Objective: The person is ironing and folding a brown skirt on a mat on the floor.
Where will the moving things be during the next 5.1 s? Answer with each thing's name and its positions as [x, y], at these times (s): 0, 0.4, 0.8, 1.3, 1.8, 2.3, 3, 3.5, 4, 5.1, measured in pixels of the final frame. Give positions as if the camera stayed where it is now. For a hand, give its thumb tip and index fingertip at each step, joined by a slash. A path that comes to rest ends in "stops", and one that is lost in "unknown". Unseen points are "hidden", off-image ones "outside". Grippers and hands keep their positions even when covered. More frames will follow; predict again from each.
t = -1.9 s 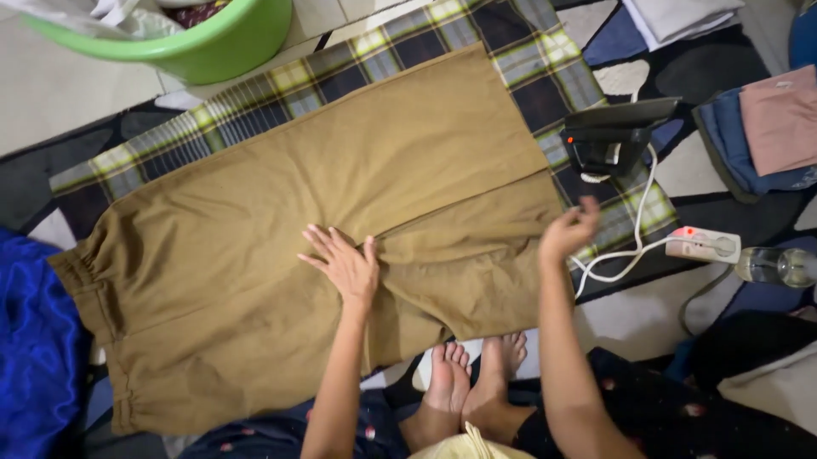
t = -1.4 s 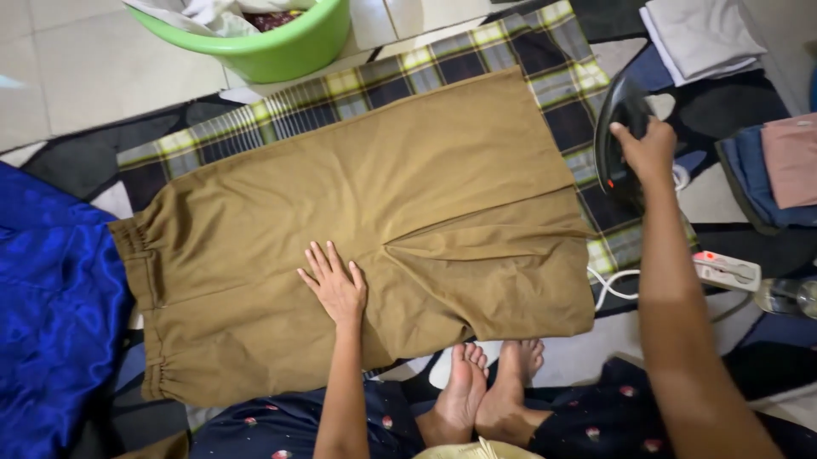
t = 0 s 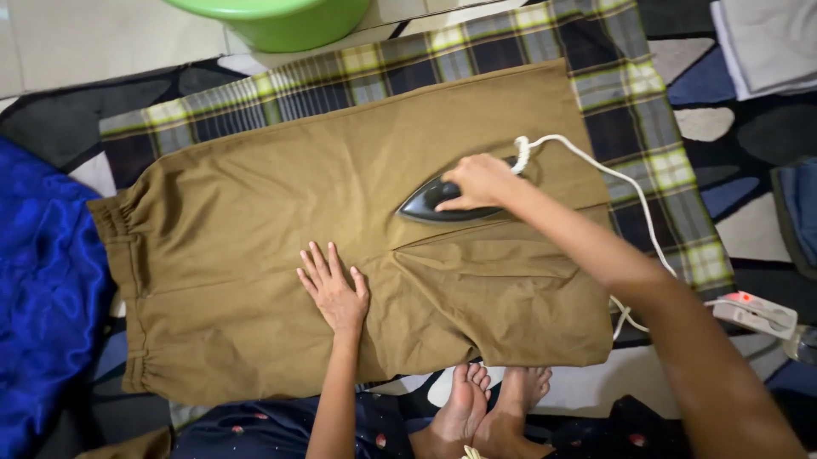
black electric iron: [457, 194] [430, 179] [557, 110] [485, 103] [336, 141] [255, 170] [325, 153] [250, 187] [505, 135] [502, 198]
left hand: [353, 268]/[329, 243] [350, 268]/[324, 243] [350, 270]/[324, 245] [347, 273]/[319, 247] [350, 279]/[334, 255] [362, 283]/[355, 265] [362, 281]/[351, 262] [360, 280]/[350, 262] [354, 280]/[345, 262] [354, 277]/[349, 259]
right hand: [439, 212]/[451, 187] [418, 188]/[431, 160] [541, 105]/[575, 77] [472, 108]/[494, 83] [334, 143]/[346, 118] [262, 173]/[275, 147] [340, 139]/[365, 117] [274, 185]/[289, 159] [500, 116]/[537, 102] [474, 186]/[503, 172]

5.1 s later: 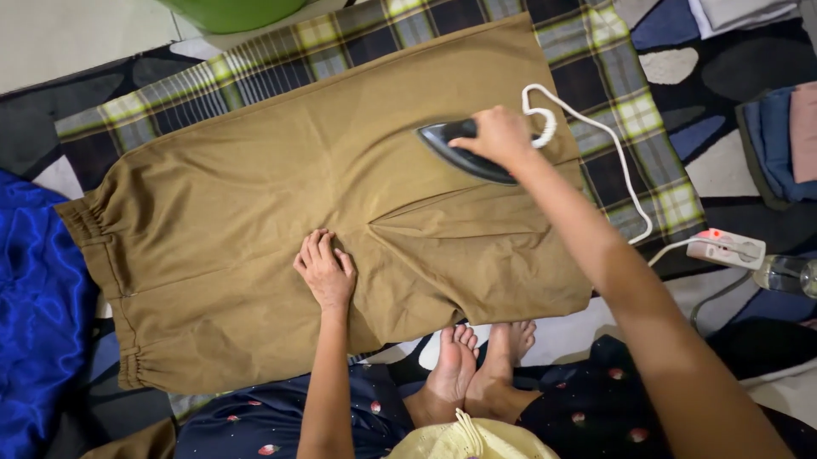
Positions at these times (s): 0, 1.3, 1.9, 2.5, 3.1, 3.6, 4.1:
brown skirt: [332, 223] [332, 223] [332, 223] [332, 223] [314, 231] [323, 250] [303, 218]
black electric iron: [475, 148] [692, 103] [633, 188] stops
left hand: [338, 250]/[330, 233] [367, 214]/[356, 211] [398, 377]/[407, 360] [203, 245]/[180, 231] [129, 277]/[65, 289] [92, 283]/[69, 288] [6, 255]/[2, 257]
right hand: [450, 146]/[477, 130] [667, 111]/[662, 117] [427, 188]/[433, 157] [528, 164]/[538, 156] [552, 115]/[588, 95] [559, 112]/[569, 102] [606, 16]/[616, 1]

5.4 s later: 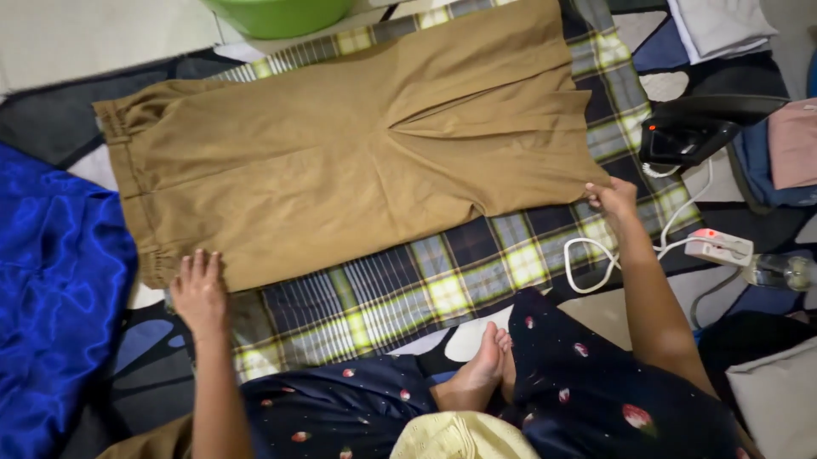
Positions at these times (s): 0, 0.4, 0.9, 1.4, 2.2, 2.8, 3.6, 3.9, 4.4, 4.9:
brown skirt: [351, 150] [355, 166] [386, 139] [393, 133] [383, 133] [381, 134] [356, 162] [372, 152] [368, 163] [377, 158]
left hand: [218, 265]/[215, 250] [210, 308]/[202, 281] [439, 142]/[441, 121] [453, 130]/[446, 125] [461, 133]/[453, 125] [506, 149]/[501, 114] [522, 153]/[509, 115] [524, 155]/[514, 117] [525, 160]/[516, 121] [524, 165]/[515, 125]
right hand: [585, 185]/[587, 180] [600, 210]/[600, 208] [586, 109]/[591, 86] [577, 89]/[579, 88] [591, 105]/[594, 100] [580, 86]/[588, 93] [549, 89]/[560, 84] [592, 113]/[600, 109] [590, 217]/[588, 218] [611, 211]/[605, 210]

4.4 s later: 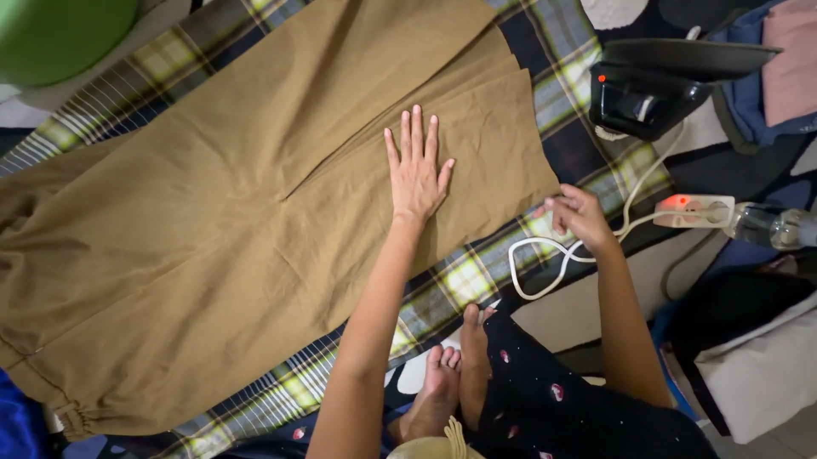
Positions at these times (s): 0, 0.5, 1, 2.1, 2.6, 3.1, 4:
black electric iron: [664, 87] [664, 87] [664, 87] [664, 87] [664, 87] [664, 87] [685, 71]
left hand: [454, 160]/[431, 115] [454, 167]/[431, 121] [448, 175]/[422, 131] [274, 274]/[218, 263] [96, 429]/[29, 445] [356, 336]/[318, 313] [439, 277]/[411, 249]
right hand: [551, 200]/[550, 199] [576, 186]/[571, 183] [578, 176]/[582, 186] [427, 159]/[430, 116] [443, 182]/[447, 135] [365, 333]/[343, 303] [653, 100]/[681, 100]

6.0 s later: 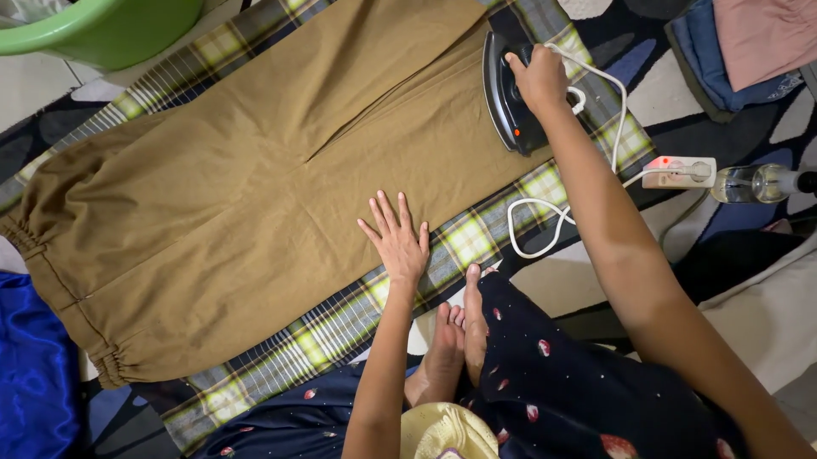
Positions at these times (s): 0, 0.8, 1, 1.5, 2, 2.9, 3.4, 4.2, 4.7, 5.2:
black electric iron: [513, 92] [524, 143] [517, 118] [510, 89] [498, 154] [472, 124] [470, 155] [466, 177] [439, 167] [447, 132]
right hand: [505, 56]/[529, 63] [520, 114]/[541, 122] [513, 82]/[537, 89] [503, 51]/[526, 59] [489, 125]/[511, 125] [462, 94]/[485, 98] [462, 127]/[484, 130] [457, 152]/[479, 154] [430, 146]/[455, 149] [433, 102]/[456, 104]

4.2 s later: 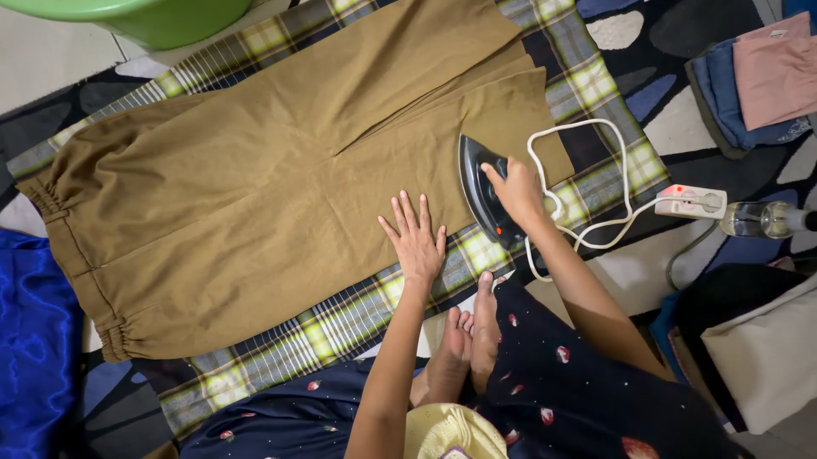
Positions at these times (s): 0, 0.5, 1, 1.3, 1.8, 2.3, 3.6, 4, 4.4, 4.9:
black electric iron: [490, 189] [466, 176] [476, 143] [463, 187] [445, 151] [397, 188] [384, 187] [393, 236] [371, 213] [410, 172]
right hand: [482, 164]/[503, 168] [458, 155]/[480, 161] [464, 114]/[485, 119] [451, 163]/[475, 167] [429, 122]/[451, 123] [377, 166]/[403, 164] [362, 170]/[389, 164] [380, 239]/[394, 223] [359, 222]/[376, 200] [396, 178]/[415, 155]

